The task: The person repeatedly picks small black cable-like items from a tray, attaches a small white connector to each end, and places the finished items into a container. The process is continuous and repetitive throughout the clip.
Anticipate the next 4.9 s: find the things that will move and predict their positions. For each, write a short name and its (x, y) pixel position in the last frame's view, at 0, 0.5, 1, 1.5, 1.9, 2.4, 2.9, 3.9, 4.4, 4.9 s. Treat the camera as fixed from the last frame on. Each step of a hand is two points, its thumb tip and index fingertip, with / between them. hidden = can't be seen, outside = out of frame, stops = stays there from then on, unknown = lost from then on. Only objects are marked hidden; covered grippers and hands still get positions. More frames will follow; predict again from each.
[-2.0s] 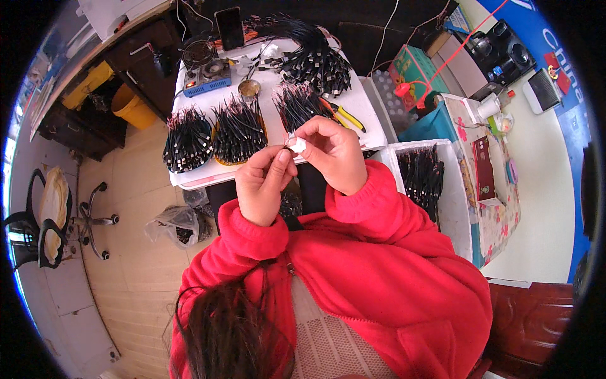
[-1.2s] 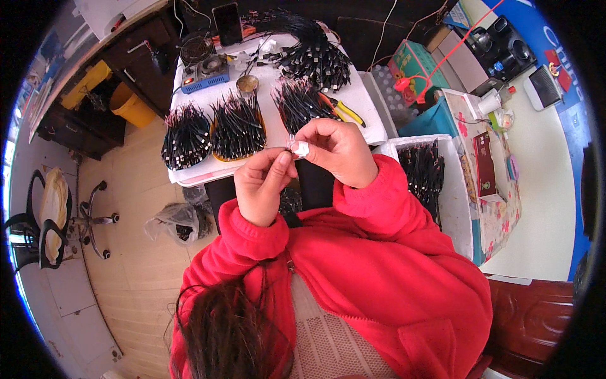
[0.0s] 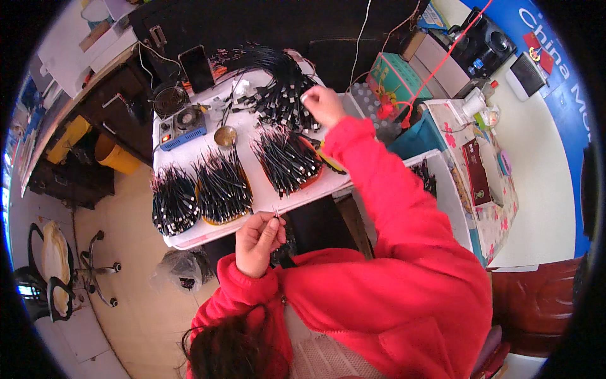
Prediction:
bunch of black cables with stripped ends: (277, 218) (266, 220) (236, 226) (229, 214) (256, 240) (240, 248) (255, 228) (269, 245) (269, 252) (260, 233)
left hand: (275, 220)/(281, 222) (265, 220)/(274, 225) (231, 216)/(242, 219) (210, 180)/(225, 183) (248, 254)/(258, 255) (231, 234)/(238, 224) (251, 231)/(258, 220) (261, 249)/(274, 247) (263, 258)/(274, 253) (256, 237)/(269, 235)
right hand: (300, 102)/(302, 102) (285, 77)/(295, 70) (290, 57)/(296, 64) (268, 269)/(273, 263) (273, 206)/(260, 205) (259, 234)/(249, 229) (270, 228)/(266, 221) (280, 234)/(272, 230) (274, 231)/(259, 226) (258, 222)/(249, 214)

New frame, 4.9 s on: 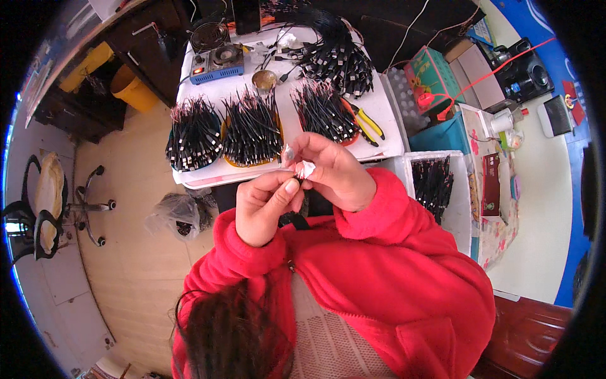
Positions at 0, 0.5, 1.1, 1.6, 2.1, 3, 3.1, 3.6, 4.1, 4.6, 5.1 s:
bunch of black cables with stripped ends: (298, 178) (296, 182) (301, 225) (302, 208) (307, 209) (311, 213) (314, 218) (308, 209) (303, 221) (306, 241) (304, 227)
left hand: (292, 182)/(306, 183) (292, 189)/(301, 187) (299, 210)/(308, 214) (296, 211)/(305, 219) (301, 216)/(304, 210) (306, 217)/(307, 212) (306, 222)/(312, 222) (300, 220)/(303, 212) (292, 221)/(299, 218) (297, 239)/(302, 237) (292, 225)/(298, 222)
right hand: (301, 166)/(290, 156) (301, 177)/(296, 150) (303, 206)/(320, 198) (325, 208)/(321, 188) (319, 207)/(318, 202) (324, 213)/(322, 207) (329, 221)/(328, 210) (319, 214)/(316, 208) (321, 218)/(317, 213) (320, 243)/(319, 232) (317, 221)/(312, 211)

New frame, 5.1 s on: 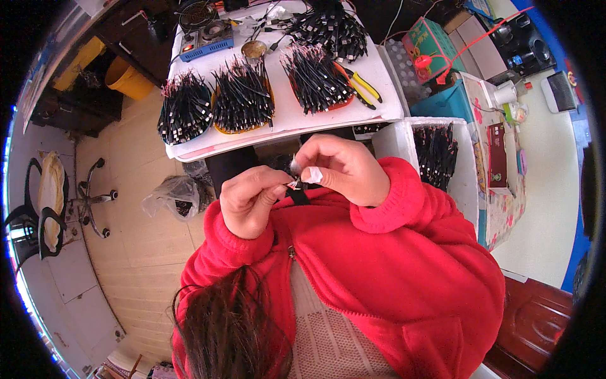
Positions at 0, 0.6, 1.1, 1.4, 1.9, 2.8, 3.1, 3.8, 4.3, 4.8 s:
bunch of black cables with stripped ends: (294, 186) (298, 188) (302, 193) (301, 185) (297, 166) (305, 171) (312, 177) (303, 179) (299, 169) (239, 29)
left hand: (281, 185)/(287, 181) (289, 188)/(293, 182) (293, 191)/(305, 186) (294, 189)/(299, 183) (292, 173)/(297, 166) (299, 174)/(301, 172) (301, 183)/(306, 168) (296, 179)/(302, 174) (289, 168)/(295, 162) (251, 33)/(248, 31)
right hand: (306, 178)/(302, 169) (312, 182)/(306, 183) (311, 191)/(313, 184) (309, 183)/(306, 175) (303, 163)/(301, 151) (321, 169)/(317, 159) (321, 177)/(321, 168) (316, 176)/(315, 168) (316, 163)/(315, 146) (300, 163)/(296, 163)

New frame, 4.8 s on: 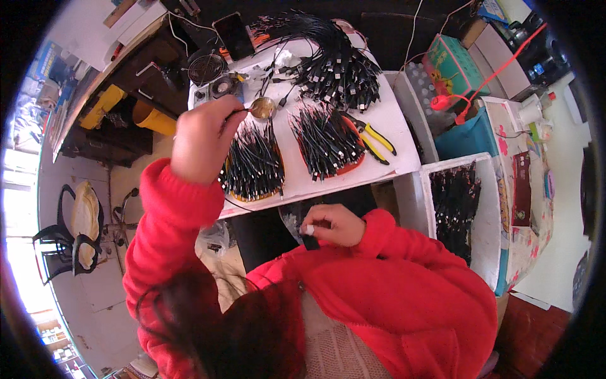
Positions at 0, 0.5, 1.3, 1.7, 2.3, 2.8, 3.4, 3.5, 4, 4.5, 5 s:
bunch of black cables with stripped ends: (230, 116) (257, 106) (259, 110) (217, 102) (214, 95) (215, 92) (241, 240) (256, 251) (528, 211) hidden hidden
left hand: (242, 118)/(239, 116) (258, 116)/(254, 115) (257, 113)/(253, 113) (221, 102)/(218, 100) (213, 95)/(211, 93) (213, 94)/(211, 92) (201, 204)/(210, 197) (218, 214)/(228, 203) (270, 224)/(277, 213) (214, 206)/(214, 201) (205, 151)/(198, 154)
right hand: (309, 230)/(306, 228) (310, 226)/(307, 225) (309, 227)/(305, 226) (307, 226)/(303, 225) (308, 229)/(304, 229) (306, 228)/(303, 227) (268, 254)/(261, 220) (264, 267)/(267, 249) (512, 242)/(509, 245) (415, 184)/(420, 180) (262, 154)/(268, 149)

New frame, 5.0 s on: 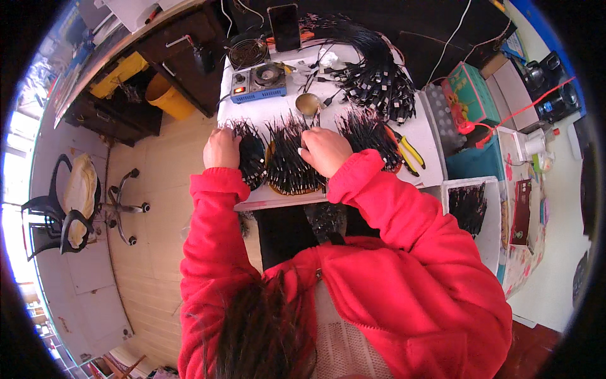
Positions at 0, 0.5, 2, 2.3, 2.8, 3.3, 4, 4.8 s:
bunch of short black cables with stripped ends: (234, 135) (217, 150) (341, 221) (347, 232) (347, 231) (353, 228) (322, 205) (355, 217)
left hand: (238, 137)/(230, 138) (218, 157)/(220, 145) (331, 224)/(340, 224) (336, 234)/(345, 239) (336, 234)/(346, 237) (344, 227)/(350, 221) (320, 193)/(325, 189) (351, 219)/(354, 214)
right hand: (304, 149)/(311, 145) (309, 151)/(314, 148) (357, 219)/(351, 214) (359, 229)/(348, 219) (360, 225)/(354, 212) (356, 213)/(351, 213) (363, 136)/(368, 134) (369, 225)/(370, 211)

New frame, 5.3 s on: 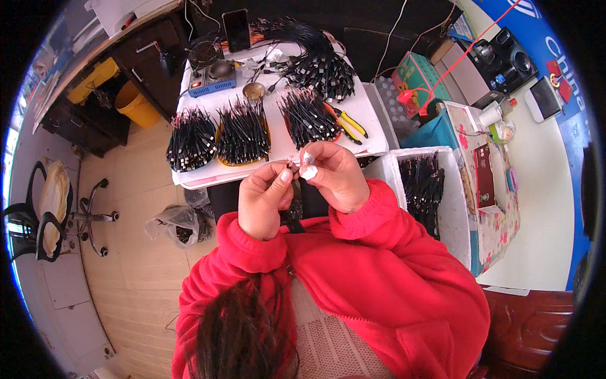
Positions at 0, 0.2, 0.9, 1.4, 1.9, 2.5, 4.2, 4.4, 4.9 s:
bunch of short black cables with stripped ends: (292, 169) (287, 169) (291, 170) (294, 172) (293, 172) (299, 178) (294, 180) stops
left hand: (287, 170)/(294, 173) (283, 171)/(292, 175) (288, 173)/(294, 174) (288, 177)/(285, 173) (288, 178)/(288, 174) (293, 181)/(302, 182) (288, 187)/(295, 184) stops
right hand: (307, 171)/(306, 159) (314, 168)/(314, 149) (312, 173)/(315, 160) (315, 177)/(316, 166) (313, 175)/(311, 165) (307, 171)/(304, 168) (312, 165)/(308, 160) (309, 181)/(307, 169) (309, 188)/(308, 179)

